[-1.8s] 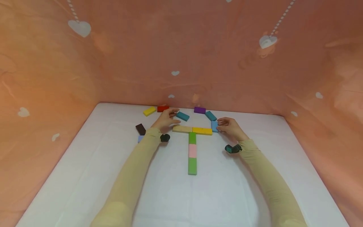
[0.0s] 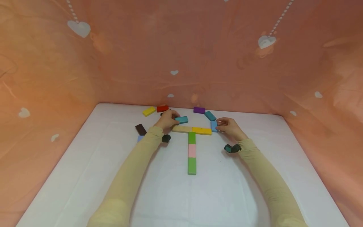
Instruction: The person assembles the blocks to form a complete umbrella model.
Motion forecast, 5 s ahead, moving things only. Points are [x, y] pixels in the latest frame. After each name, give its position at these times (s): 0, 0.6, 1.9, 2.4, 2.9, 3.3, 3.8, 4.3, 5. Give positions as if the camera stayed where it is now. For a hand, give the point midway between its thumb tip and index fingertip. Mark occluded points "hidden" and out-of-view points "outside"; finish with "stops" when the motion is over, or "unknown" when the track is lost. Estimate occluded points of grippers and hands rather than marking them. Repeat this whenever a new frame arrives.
teal block: hidden [179, 120] [168, 122] stops

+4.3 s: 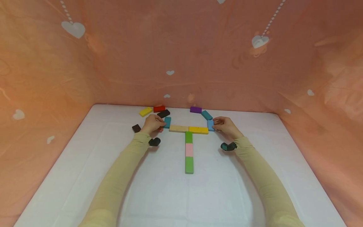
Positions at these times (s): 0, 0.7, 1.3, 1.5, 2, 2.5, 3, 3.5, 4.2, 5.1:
black block: [163, 113] [163, 113] [163, 113] [163, 113] [163, 113] [163, 114] [163, 113] [167, 110] [173, 112] [172, 113]
left hand: [163, 123] [162, 123] [162, 124] [162, 123] [158, 114] [158, 114] [159, 114] [162, 110] [168, 112] [165, 114]

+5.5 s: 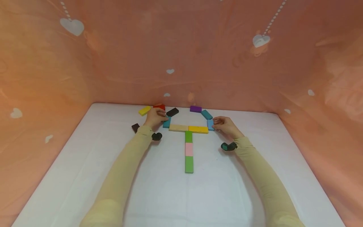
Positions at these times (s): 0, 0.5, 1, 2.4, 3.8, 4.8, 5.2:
short lemon-yellow block: [145, 110] [145, 110] [145, 110] [145, 110] [145, 111] [149, 110] [169, 112]
left hand: [164, 116] [165, 113] [168, 111] [166, 112] [141, 112] [147, 112] [165, 112]

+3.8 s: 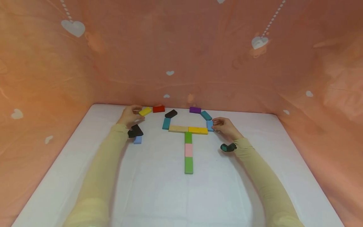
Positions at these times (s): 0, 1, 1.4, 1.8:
short lemon-yellow block: [145, 112] [149, 111] [169, 112] [181, 111]
left hand: [141, 113] [147, 112] [165, 113] [178, 112]

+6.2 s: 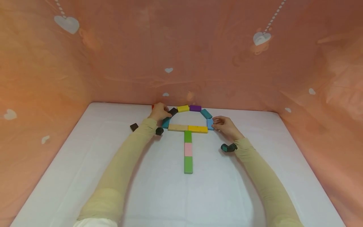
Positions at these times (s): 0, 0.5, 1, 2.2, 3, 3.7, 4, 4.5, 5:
left hand: [168, 113] [168, 113] [162, 117] [161, 120] [161, 119] [161, 119] [161, 118] [149, 107] [136, 120]

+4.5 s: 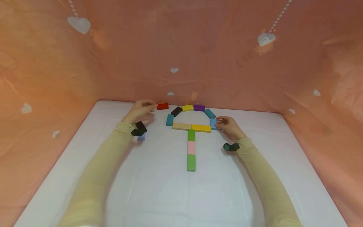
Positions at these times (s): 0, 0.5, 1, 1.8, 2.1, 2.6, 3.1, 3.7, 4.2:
dark brown block: [141, 127] [141, 127] [141, 126] [142, 126] [143, 125] [159, 127] [179, 163] [188, 179] [188, 180]
left hand: [154, 106] [141, 118] [141, 125] [141, 125] [142, 124] [158, 128] [177, 162] [186, 179] [186, 179]

